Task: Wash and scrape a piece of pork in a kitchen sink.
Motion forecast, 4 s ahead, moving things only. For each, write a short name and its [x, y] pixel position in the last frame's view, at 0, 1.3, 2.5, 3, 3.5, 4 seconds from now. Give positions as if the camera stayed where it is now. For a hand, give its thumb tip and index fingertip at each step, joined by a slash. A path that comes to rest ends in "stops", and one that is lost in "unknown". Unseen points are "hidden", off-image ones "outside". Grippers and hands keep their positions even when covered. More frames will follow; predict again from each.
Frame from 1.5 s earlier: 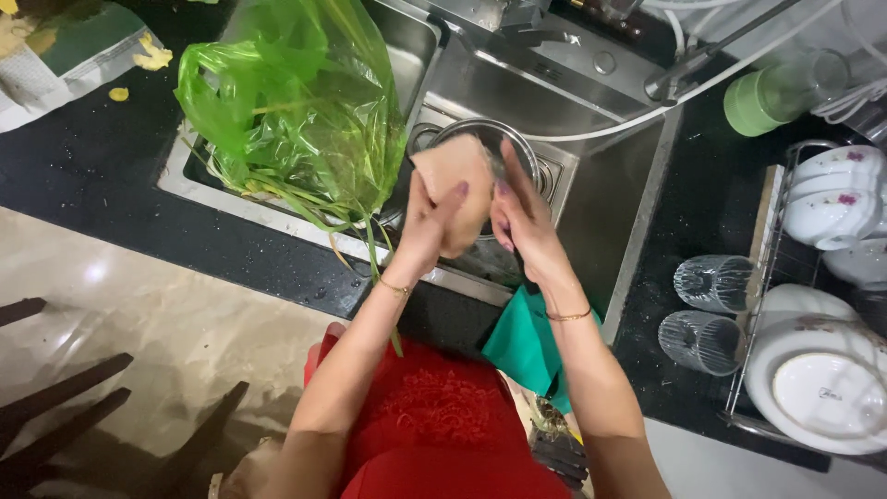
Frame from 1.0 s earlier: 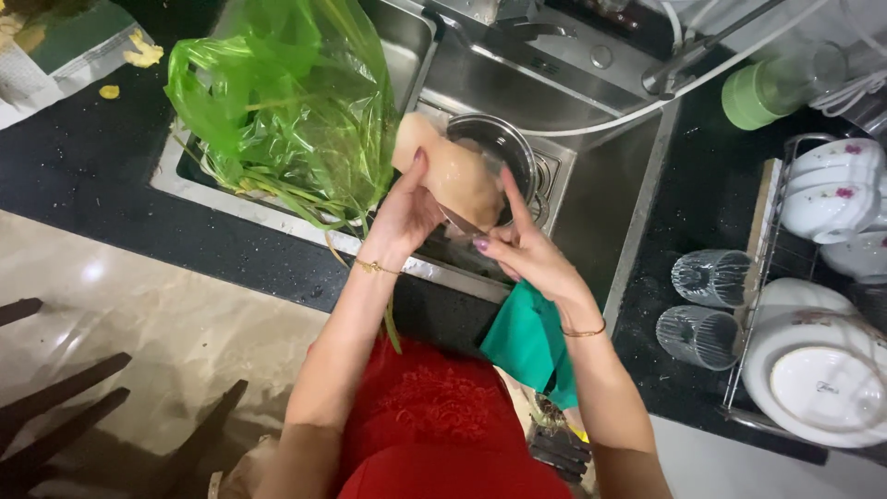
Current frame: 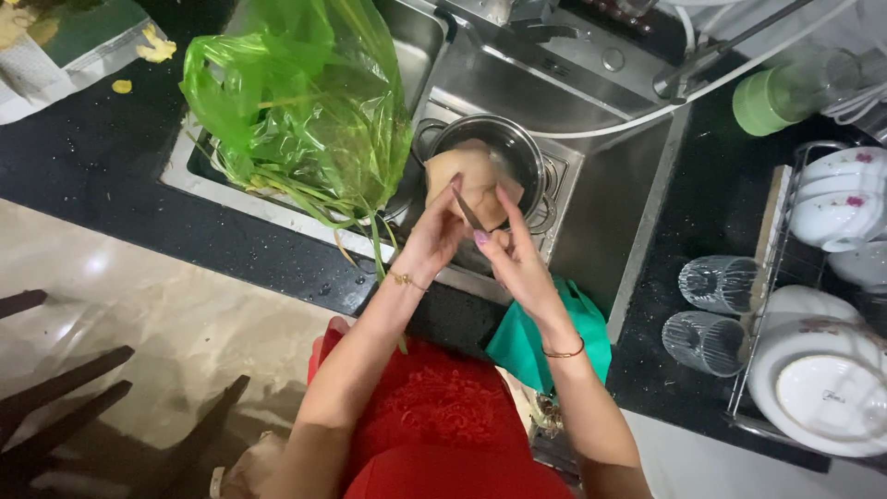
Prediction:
black-handled kitchen knife: [480, 230] [483, 226] [514, 221] [494, 224] [520, 219] [523, 219]
left hand: [451, 184]/[471, 177] [440, 180]/[473, 174] [467, 189]/[477, 181] stops
right hand: [481, 240]/[501, 189] [488, 227]/[493, 187] [510, 220]/[512, 184] [496, 230]/[527, 177] [512, 219]/[519, 179] [518, 217]/[520, 182]

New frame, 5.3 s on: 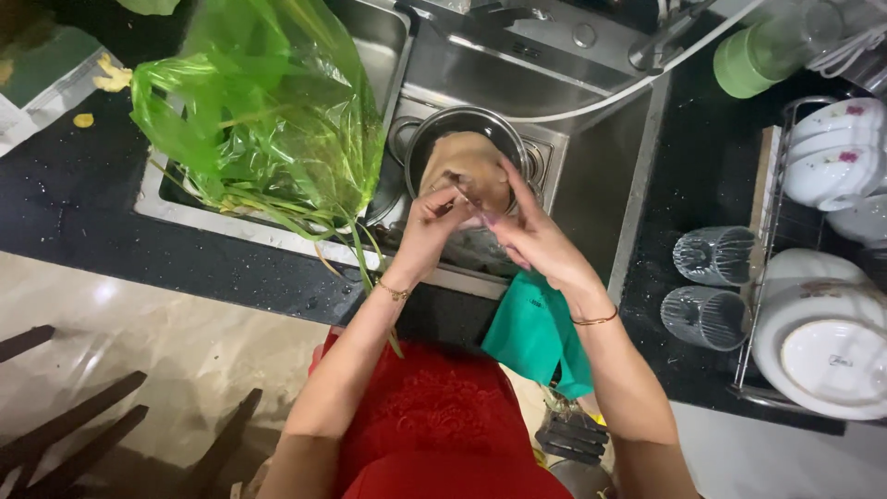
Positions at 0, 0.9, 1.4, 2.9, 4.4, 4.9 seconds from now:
pale piece of pork with skin: [466, 171] [470, 175] [472, 169] [442, 171] [455, 158] [456, 158]
black-handled kitchen knife: [485, 216] [513, 210] [485, 210] [511, 166] [517, 152] [512, 168]
left hand: [471, 208]/[479, 202] [468, 202]/[475, 191] [458, 194]/[464, 190] [406, 148]/[432, 140] [434, 181]/[445, 156] [450, 179]/[443, 154]
right hand: [488, 221]/[503, 160] [505, 205]/[495, 167] [491, 220]/[495, 158] [472, 165]/[472, 170] [490, 143]/[484, 154] [496, 163]/[498, 129]

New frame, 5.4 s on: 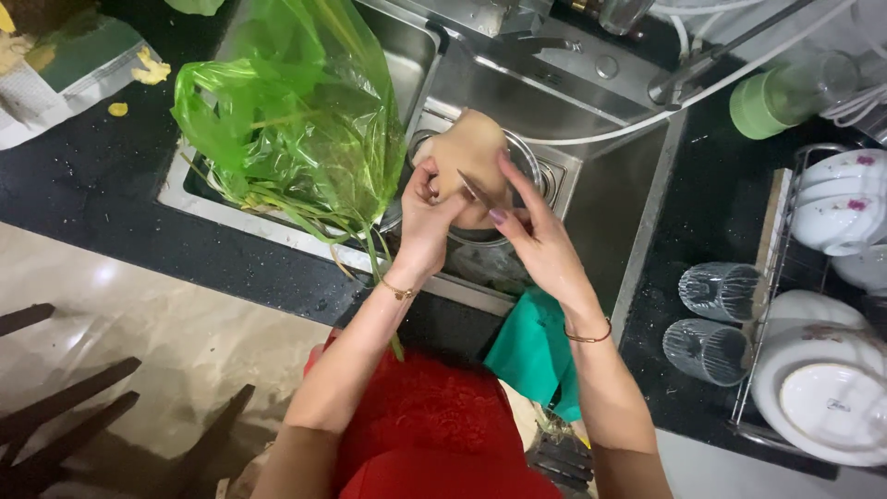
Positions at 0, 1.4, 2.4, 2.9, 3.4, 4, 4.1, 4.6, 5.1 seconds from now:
pale piece of pork with skin: [467, 166] [484, 167] [488, 180] [489, 193] [487, 187] [481, 199] [480, 200] [480, 188] [469, 169]
black-handled kitchen knife: [492, 209] [520, 224] [516, 219] [539, 227] [513, 213] [538, 217] [517, 219] [493, 235] [496, 228]
left hand: [468, 192]/[454, 161] [480, 194]/[469, 159] [477, 203]/[471, 168] [473, 201]/[474, 171] [471, 198]/[471, 168] [462, 209]/[468, 174] [459, 208]/[465, 173] [458, 204]/[478, 199] [476, 214]/[483, 196]
right hand: [491, 217]/[504, 157] [524, 203]/[499, 199] [516, 225]/[517, 173] [545, 195]/[532, 226] [515, 216]/[513, 183] [541, 208]/[520, 185] [520, 225]/[518, 180] [489, 246]/[508, 184] [497, 232]/[511, 173]

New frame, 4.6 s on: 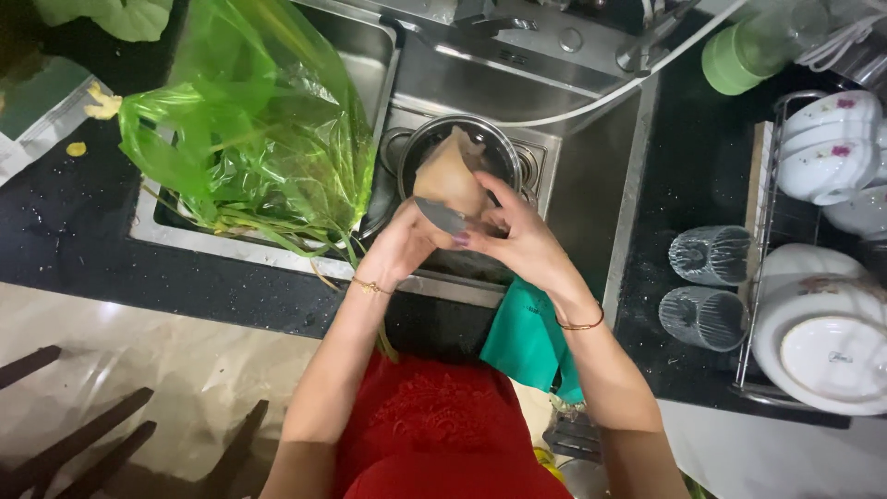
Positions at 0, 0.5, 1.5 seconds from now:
pale piece of pork with skin: [450, 180] [435, 163] [439, 163]
black-handled kitchen knife: [467, 229] [468, 222] [497, 209]
left hand: [429, 200]/[450, 192] [448, 208]/[453, 189] [458, 216]/[461, 183]
right hand: [464, 241]/[477, 174] [468, 226]/[477, 163] [487, 202]/[477, 165]

